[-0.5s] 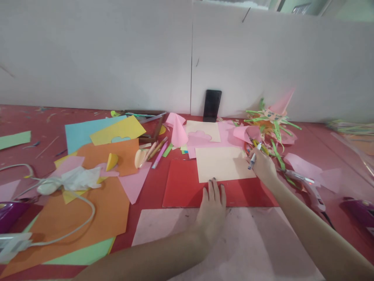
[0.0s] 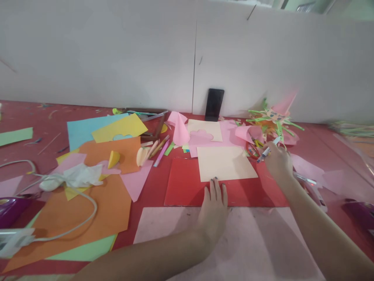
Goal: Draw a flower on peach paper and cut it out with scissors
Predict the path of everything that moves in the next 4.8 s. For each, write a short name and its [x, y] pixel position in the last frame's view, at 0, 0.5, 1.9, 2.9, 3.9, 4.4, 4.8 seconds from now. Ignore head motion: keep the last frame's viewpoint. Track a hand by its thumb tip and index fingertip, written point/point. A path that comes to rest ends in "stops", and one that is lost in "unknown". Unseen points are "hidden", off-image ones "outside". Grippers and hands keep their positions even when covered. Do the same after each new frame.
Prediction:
white marker pen with blue label: [268, 151] [269, 153] [235, 170] [230, 174] [230, 175] [233, 170] [233, 169]
left hand: [226, 206]/[224, 186] [225, 207]/[225, 187] [216, 207]/[209, 187] [211, 204]/[211, 192] stops
right hand: [261, 149]/[263, 150] [260, 154]/[260, 152] [219, 165]/[223, 175] [214, 171]/[222, 181] [214, 171]/[222, 180] [218, 165]/[217, 175] [215, 168]/[223, 174]

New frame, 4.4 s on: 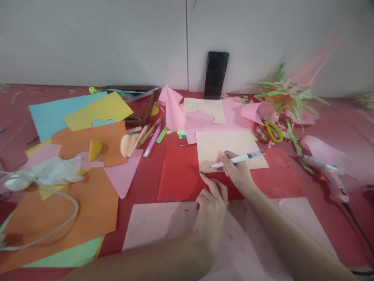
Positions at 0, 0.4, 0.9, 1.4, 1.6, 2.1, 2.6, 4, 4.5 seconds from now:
white marker pen with blue label: [238, 159] [239, 158] [240, 162] [237, 164] stops
right hand: [219, 154]/[218, 164] [217, 157]/[226, 164] [219, 155]/[218, 157] [215, 159]/[226, 169] [214, 160]/[225, 169] [213, 161]/[224, 170] [213, 161]/[224, 169] [215, 159]/[223, 168] [219, 157]/[227, 166]

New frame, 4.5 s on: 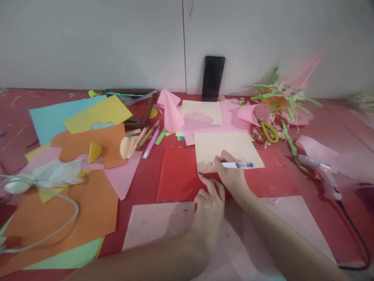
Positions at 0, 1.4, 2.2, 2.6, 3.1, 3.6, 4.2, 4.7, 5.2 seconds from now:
right hand: [217, 158]/[225, 167] [216, 157]/[224, 167] [211, 161]/[221, 171] [213, 159]/[214, 168] [212, 160]/[223, 170] [212, 159]/[222, 169] [217, 155]/[225, 167] [213, 158]/[222, 169] [211, 161]/[222, 171]

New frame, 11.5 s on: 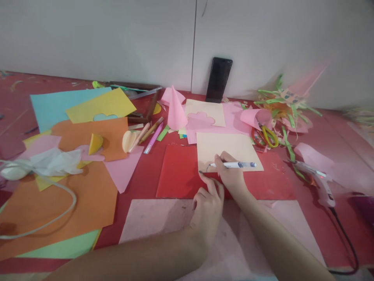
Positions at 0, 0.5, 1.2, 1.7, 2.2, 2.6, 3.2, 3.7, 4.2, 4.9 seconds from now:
left hand: [209, 194]/[210, 182] [208, 195]/[214, 178] [213, 197]/[211, 176] [212, 197]/[211, 176] [210, 199]/[209, 177] [209, 198]/[207, 177] [210, 196]/[212, 174] [209, 195]/[212, 175] [208, 195]/[211, 176] [203, 199]/[213, 178]

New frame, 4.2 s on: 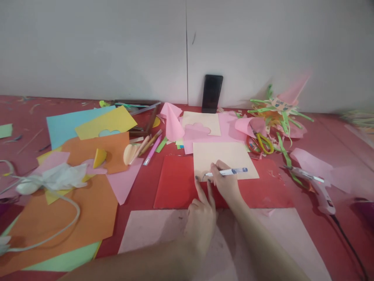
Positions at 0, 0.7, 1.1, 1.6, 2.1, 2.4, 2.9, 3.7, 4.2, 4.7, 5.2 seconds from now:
white marker pen with blue label: [227, 173] [227, 174] [228, 173] [232, 174] [234, 174] [233, 174] [238, 174] [241, 174] [242, 174] [244, 175] [250, 176]
right hand: [212, 165]/[219, 176] [212, 165]/[219, 177] [214, 165]/[219, 177] [218, 163]/[222, 176] [222, 164]/[225, 175] [220, 164]/[223, 176] [224, 162]/[227, 175] [229, 165]/[232, 176] [229, 164]/[232, 176] [232, 166]/[234, 177] [234, 164]/[237, 178]

